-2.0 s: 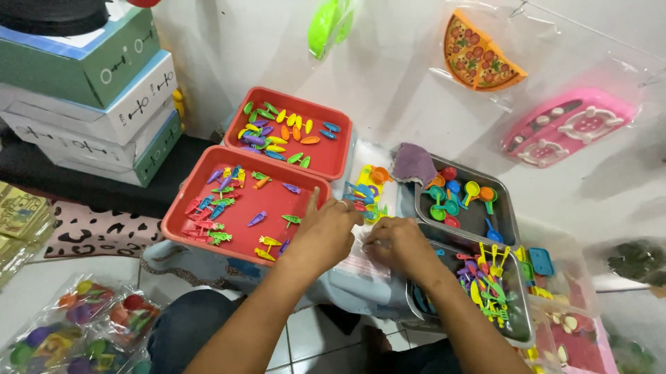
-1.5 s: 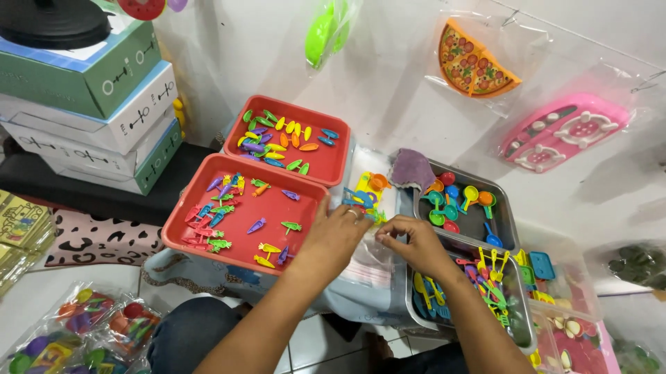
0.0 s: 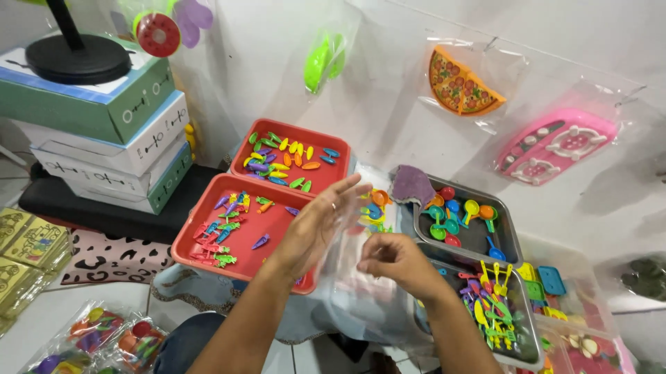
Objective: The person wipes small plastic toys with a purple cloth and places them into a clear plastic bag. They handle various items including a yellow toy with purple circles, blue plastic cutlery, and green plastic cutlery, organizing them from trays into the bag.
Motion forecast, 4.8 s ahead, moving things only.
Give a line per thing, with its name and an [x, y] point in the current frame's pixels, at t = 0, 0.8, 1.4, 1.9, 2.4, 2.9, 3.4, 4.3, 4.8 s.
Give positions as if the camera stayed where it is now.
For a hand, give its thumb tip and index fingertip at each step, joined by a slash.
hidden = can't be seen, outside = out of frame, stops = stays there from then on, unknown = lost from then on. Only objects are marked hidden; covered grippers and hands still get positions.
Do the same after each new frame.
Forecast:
clear plastic bag: [352, 237] [384, 240] [334, 189] [336, 191] [335, 212] [363, 239] [358, 227] [379, 282] [388, 276]
yellow toy stove with purple circles: [366, 196] [366, 196] [366, 196] [366, 183] [379, 173] [411, 231] [402, 222] [421, 230] [415, 237]
left hand: [321, 194]/[358, 191] [381, 254]/[380, 255] [331, 196]/[336, 197] [329, 199]/[336, 197] [328, 208]/[334, 204] [360, 224]/[370, 228] [378, 238]/[374, 224] [396, 268]/[398, 261] [395, 263]/[399, 257]
right hand: [361, 269]/[363, 259] [393, 253]/[402, 234] [371, 198]/[400, 177] [354, 183]/[379, 175] [383, 172]/[397, 164] [421, 218]/[420, 211] [406, 236]/[412, 206] [431, 242]/[444, 216] [425, 238]/[435, 214]

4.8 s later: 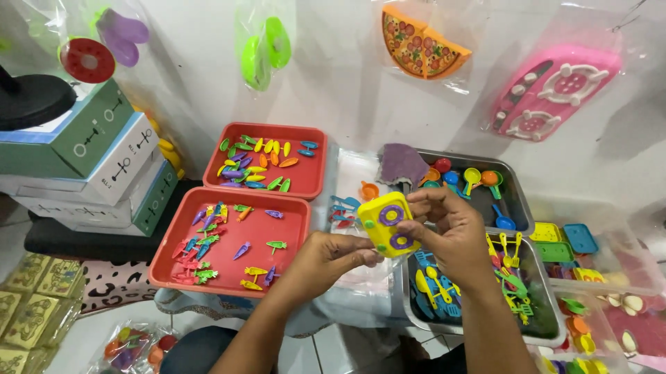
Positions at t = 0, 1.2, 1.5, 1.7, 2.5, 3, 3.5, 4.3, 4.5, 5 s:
clear plastic bag: [369, 270] [379, 271] [375, 266] [375, 265] [364, 259] [360, 261] [371, 255] [372, 252] [378, 249] [379, 251]
yellow toy stove with purple circles: [389, 224] [384, 241] [380, 239] [378, 241] [366, 239] [363, 244] [373, 235] [370, 240] [375, 249] [375, 242]
left hand: [372, 256]/[377, 248] [371, 256]/[378, 251] [368, 252]/[374, 250] [365, 252]/[375, 250] [352, 236]/[365, 236] [349, 235]/[364, 224] [368, 261]/[370, 243] [364, 259]/[367, 245] [368, 265]/[370, 252] [370, 270]/[372, 250]
right hand: [401, 225]/[409, 195] [395, 232]/[392, 215] [391, 234]/[387, 222] [385, 243]/[383, 230] [372, 246]/[377, 226] [384, 244]/[390, 203] [430, 203]/[425, 177] [389, 241]/[390, 218] [403, 224]/[402, 218] [401, 224]/[398, 219]

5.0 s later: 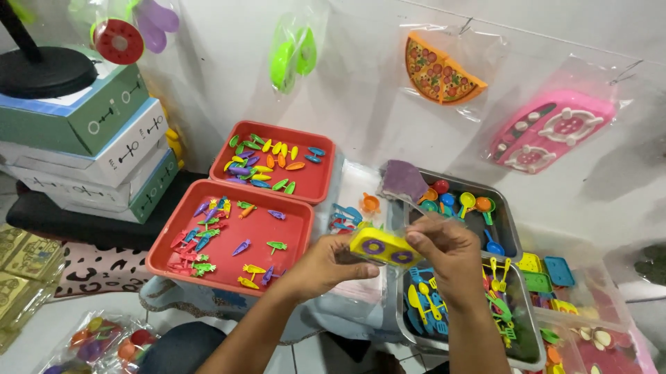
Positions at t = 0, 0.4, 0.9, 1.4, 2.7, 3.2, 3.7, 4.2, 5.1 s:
clear plastic bag: [385, 258] [376, 275] [362, 260] [368, 235] [398, 219] [347, 181] [338, 179] [327, 184] [401, 202]
yellow toy stove with purple circles: [386, 248] [380, 261] [367, 244] [366, 251] [379, 260] [362, 244] [366, 235] [362, 233] [379, 255]
left hand: [375, 275]/[377, 257] [373, 265]/[380, 245] [361, 240]/[368, 226] [356, 240]/[364, 228] [369, 261]/[373, 243] [346, 221]/[352, 218] [341, 217]/[349, 214] [339, 214]/[339, 206] [362, 240]/[371, 228]
right hand: [409, 235]/[406, 229] [407, 233]/[404, 212] [386, 249]/[386, 237] [384, 254]/[383, 243] [407, 240]/[409, 238] [382, 266]/[381, 222] [387, 247]/[382, 233] [383, 249]/[378, 236] [387, 244]/[387, 236]

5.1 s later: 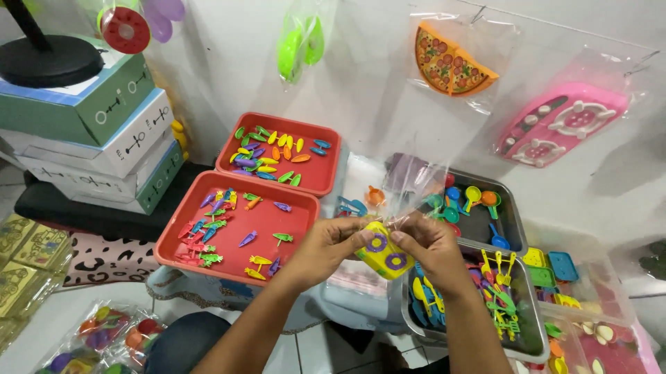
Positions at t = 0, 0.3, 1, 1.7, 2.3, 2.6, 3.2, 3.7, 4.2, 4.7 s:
clear plastic bag: [408, 197] [426, 182] [402, 205] [375, 197] [355, 241] [352, 241] [349, 245] [348, 242] [360, 282] [346, 271]
yellow toy stove with purple circles: [385, 250] [387, 250] [379, 255] [366, 245] [349, 290] [354, 292] [347, 291] [344, 292] [350, 301] [334, 309]
blue plastic cutlery set: [351, 208] [351, 208] [351, 208] [351, 208] [351, 208] [351, 208] [363, 196] [373, 187] [467, 223] [428, 222]
left hand: [368, 234]/[377, 223] [367, 233]/[376, 221] [365, 235]/[375, 236] [354, 229]/[362, 217] [340, 205]/[354, 199] [347, 211]/[359, 204] [349, 213]/[359, 204] [345, 213]/[357, 202] [376, 271]/[393, 268] [370, 243]/[382, 236]
right hand: [393, 239]/[393, 231] [404, 228]/[408, 217] [387, 238]/[396, 213] [385, 239]/[383, 222] [366, 286]/[359, 263] [378, 252]/[369, 248] [349, 220]/[348, 213] [391, 187]/[394, 169] [506, 228]/[509, 209] [457, 229]/[461, 215]

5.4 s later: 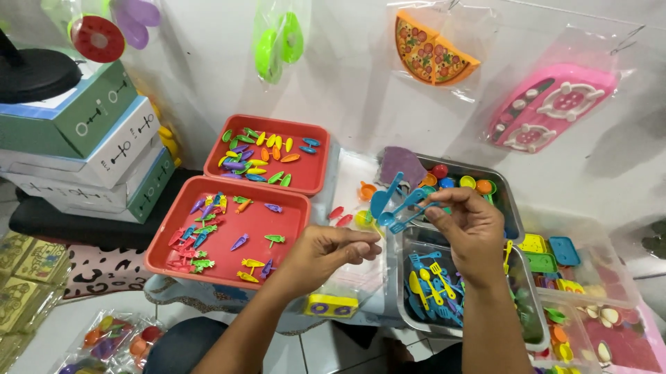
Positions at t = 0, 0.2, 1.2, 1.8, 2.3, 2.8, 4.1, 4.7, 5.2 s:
clear plastic bag: [349, 265] [347, 264] [347, 268] [348, 268] [348, 273] [353, 265] [382, 216] [394, 216] [389, 208]
yellow toy stove with purple circles: [332, 306] [332, 308] [332, 308] [330, 307] [335, 309] [342, 302] [360, 276] [365, 280] [364, 284]
blue plastic cutlery set: [400, 209] [394, 216] [375, 230] [369, 231] [369, 249] [372, 236] [374, 242] [387, 227] [376, 241]
left hand: [366, 249]/[377, 236] [361, 243]/[372, 229] [362, 244]/[370, 233] [363, 239]/[367, 230] [369, 246]/[373, 237] [369, 256]/[374, 240] [365, 271]/[364, 269] [365, 290]/[377, 265] [366, 287]/[365, 279]
right hand: [430, 210]/[434, 200] [420, 216]/[424, 204] [401, 224]/[400, 208] [398, 228]/[392, 214] [378, 236]/[378, 222] [393, 232]/[395, 218] [388, 228]/[388, 199] [393, 225]/[392, 213] [386, 235]/[383, 214]

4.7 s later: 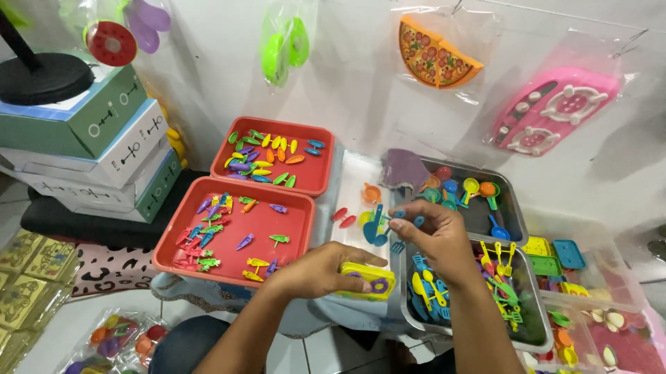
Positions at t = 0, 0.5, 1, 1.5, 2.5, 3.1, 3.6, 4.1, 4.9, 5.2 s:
clear plastic bag: [395, 218] [390, 210] [403, 194] [393, 214] [367, 212] [365, 221] [367, 223] [368, 227] [386, 229] [384, 221]
yellow toy stove with purple circles: [366, 282] [365, 285] [370, 267] [371, 268] [358, 245] [358, 253] stops
blue plastic cutlery set: [387, 229] [377, 243] [385, 230] [378, 232] [362, 208] [360, 219] [364, 220] [364, 224] [374, 230] [371, 226]
left hand: [366, 291]/[379, 267] [367, 288]/[366, 280] [366, 285]/[369, 278] [367, 286]/[370, 278] [357, 262]/[362, 250] [358, 276]/[358, 265] [356, 277]/[356, 266] [357, 277]/[359, 257] stops

